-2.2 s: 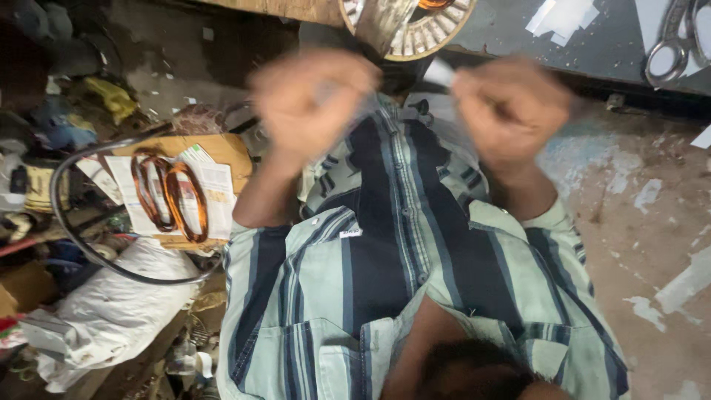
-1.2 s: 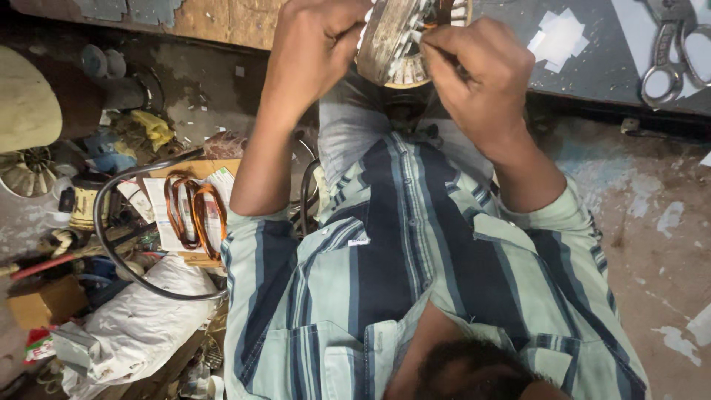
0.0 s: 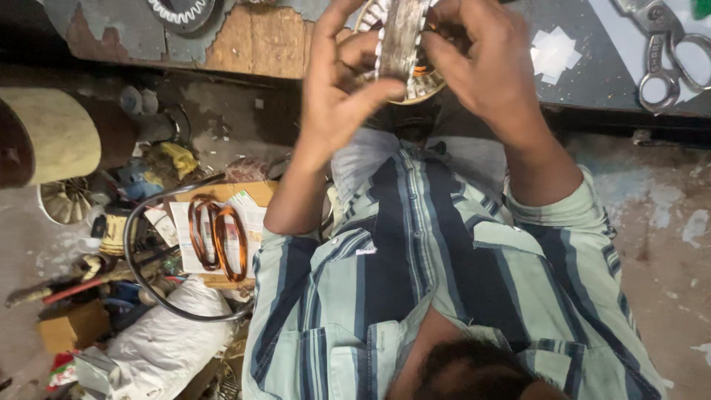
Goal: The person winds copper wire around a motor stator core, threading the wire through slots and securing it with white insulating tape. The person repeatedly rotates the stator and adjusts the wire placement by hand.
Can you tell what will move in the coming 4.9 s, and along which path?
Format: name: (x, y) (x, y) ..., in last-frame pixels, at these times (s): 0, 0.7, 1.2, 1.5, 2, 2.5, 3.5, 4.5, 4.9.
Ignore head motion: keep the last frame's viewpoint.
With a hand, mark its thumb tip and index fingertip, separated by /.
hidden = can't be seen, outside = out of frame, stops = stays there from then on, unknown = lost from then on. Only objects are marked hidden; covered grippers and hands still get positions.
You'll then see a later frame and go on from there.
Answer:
small copper wire coil: (421, 67) (429, 56) (429, 56) (428, 58) (427, 57) (429, 52) (427, 72) (435, 65) (431, 63)
left hand: (388, 77)/(347, 4) (373, 43)/(378, 7) (367, 44)/(373, 28) (368, 45)/(375, 25) (369, 45)/(373, 19) (378, 41)/(387, 11) (367, 55)/(383, 36) (373, 46)/(374, 18) (382, 48)/(391, 18)
right hand: (432, 40)/(441, 21) (430, 49)/(434, 20) (460, 42)/(465, 44) (458, 45)/(462, 46) (481, 43)/(476, 30) unknown

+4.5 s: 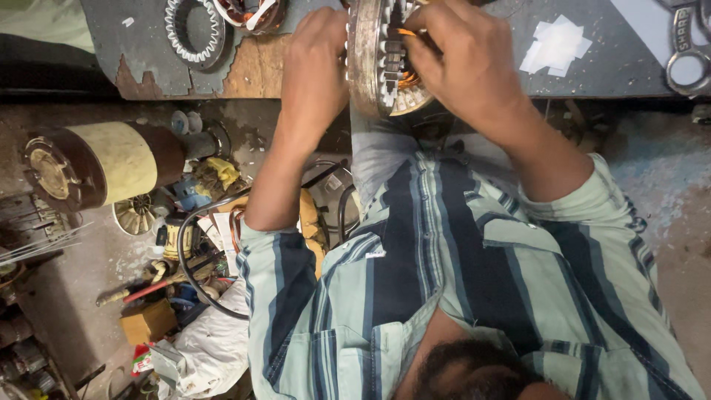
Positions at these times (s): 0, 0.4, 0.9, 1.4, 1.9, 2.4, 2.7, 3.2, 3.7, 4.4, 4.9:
metal stator core with white slot liners: (374, 56) (371, 55) (371, 59) (377, 62) (368, 59) (370, 56) (358, 76) stops
left hand: (359, 49)/(355, 22) (367, 50)/(371, 20) (351, 56)/(349, 28) (351, 57)/(353, 37) (345, 51)/(346, 34) (353, 29)/(346, 16) (291, 70)/(278, 53) (407, 170)/(400, 159) (449, 139)/(457, 116) unknown
right hand: (416, 42)/(420, 32) (411, 41)/(415, 29) (407, 47)/(412, 41) (412, 45)/(418, 38) (406, 48)/(408, 46) (409, 30)/(419, 25) (485, 76)/(487, 51) (573, 111)/(609, 72) (464, 144)/(470, 127) (454, 56)/(458, 62) (417, 30)/(425, 31)

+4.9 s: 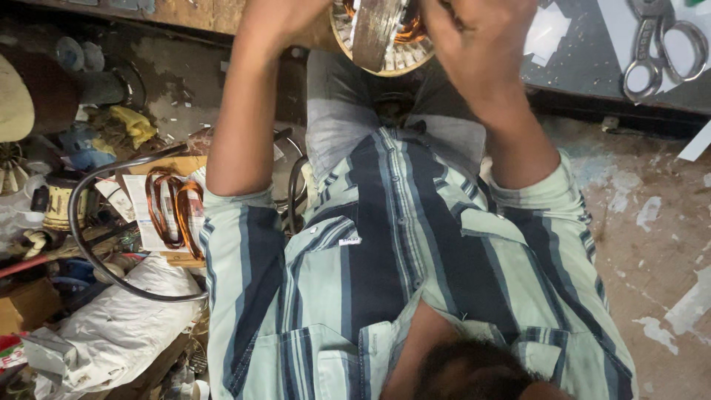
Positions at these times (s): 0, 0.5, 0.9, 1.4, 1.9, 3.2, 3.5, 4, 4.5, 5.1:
metal stator core with white slot liners: (378, 30) (375, 26) (373, 23) (384, 13) outside outside outside outside (379, 3) outside
small copper wire coil: (409, 27) (409, 28) (406, 32) (413, 24) (422, 18) (427, 27) (429, 37) (424, 56) (395, 46) (362, 36)
right hand: outside outside outside (435, 3)/outside (419, 49)/(427, 12) (398, 79)/(432, 0) (399, 78)/(428, 10) (406, 65)/(445, 47) outside (421, 51)/(444, 29)

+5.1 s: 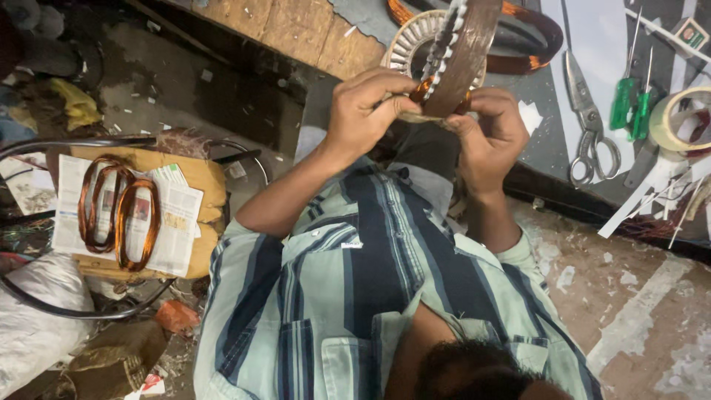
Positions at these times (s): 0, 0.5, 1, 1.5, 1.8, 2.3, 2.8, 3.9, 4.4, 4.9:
metal stator core with white slot liners: (461, 53) (462, 59) (458, 70) (444, 52) stops
small copper wire coil: (423, 91) (429, 78) (425, 84) (417, 76) stops
left hand: (409, 106)/(407, 86) (418, 96)/(416, 81) (405, 103)/(405, 89) (417, 136)/(411, 119) (392, 142)/(391, 131) (401, 138)/(401, 126) (398, 144)/(402, 132) (392, 133)/(396, 120) (386, 132)/(386, 119) (389, 132)/(390, 113)
right hand: (452, 116)/(470, 106) (461, 109)/(466, 101) (449, 114)/(462, 109) (471, 134)/(472, 126) (411, 135)/(410, 123) (422, 125)/(417, 117) (419, 125)/(413, 120) (422, 124)/(416, 120) (408, 124)/(409, 114) (406, 128)/(403, 119)

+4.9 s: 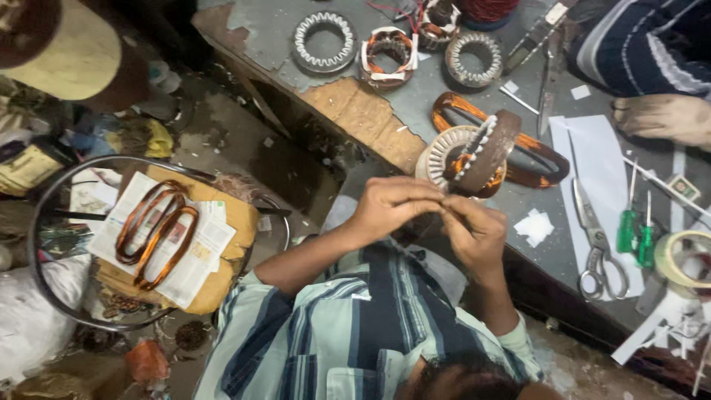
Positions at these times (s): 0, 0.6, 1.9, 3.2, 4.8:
metal stator core with white slot liners: (488, 152) (488, 152) (491, 159) (514, 155) (514, 155)
small copper wire coil: (461, 167) (461, 167) (476, 193) (497, 188) (497, 188)
long copper wire coil: (503, 140) (503, 140) (503, 140) (503, 111) (532, 99)
left hand: (437, 207)/(441, 193) (440, 196)/(449, 182) (427, 211)/(447, 116) (499, 109)/(511, 95) (475, 83)/(482, 62)
right hand: (450, 209)/(449, 201) (465, 206)/(460, 197) (463, 205)/(493, 185) (521, 121)/(525, 114) (582, 103)/(585, 96)

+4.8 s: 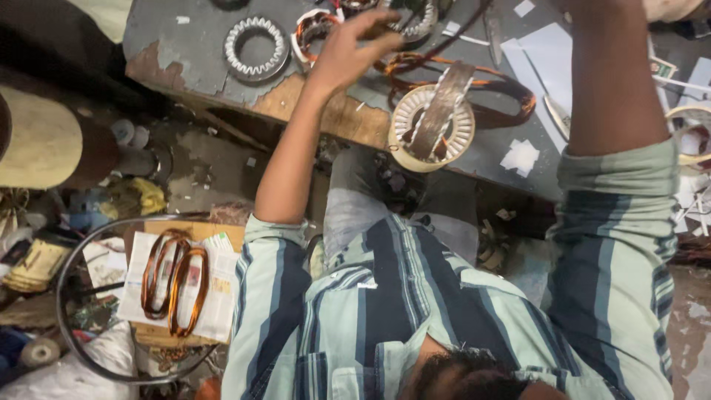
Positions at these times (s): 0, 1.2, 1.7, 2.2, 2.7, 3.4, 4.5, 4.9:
metal stator core with white slot liners: (441, 109) (441, 109) (424, 110) (416, 122) (417, 122) (415, 125) (418, 117) (419, 119)
small copper wire coil: (440, 148) (440, 148) (431, 151) (421, 161) stops
long copper wire coil: (461, 31) hidden (342, 91) (474, 143) (480, 135) (479, 139) (472, 144) (482, 149)
left hand: (390, 45)/(389, 20) (424, 77)/(403, 28) (377, 128)/(395, 85) (383, 139)/(389, 127) (382, 134)/(398, 120) (385, 137)/(392, 125) (385, 105)/(398, 89) (398, 111)/(402, 94)
right hand: (506, 15)/(507, 6) (470, 66)/(467, 54) (441, 142)/(436, 125) (515, 178)/(531, 168) (443, 154)/(448, 144) (442, 148)/(442, 142) (448, 127)/(457, 115) (459, 128)/(462, 120)

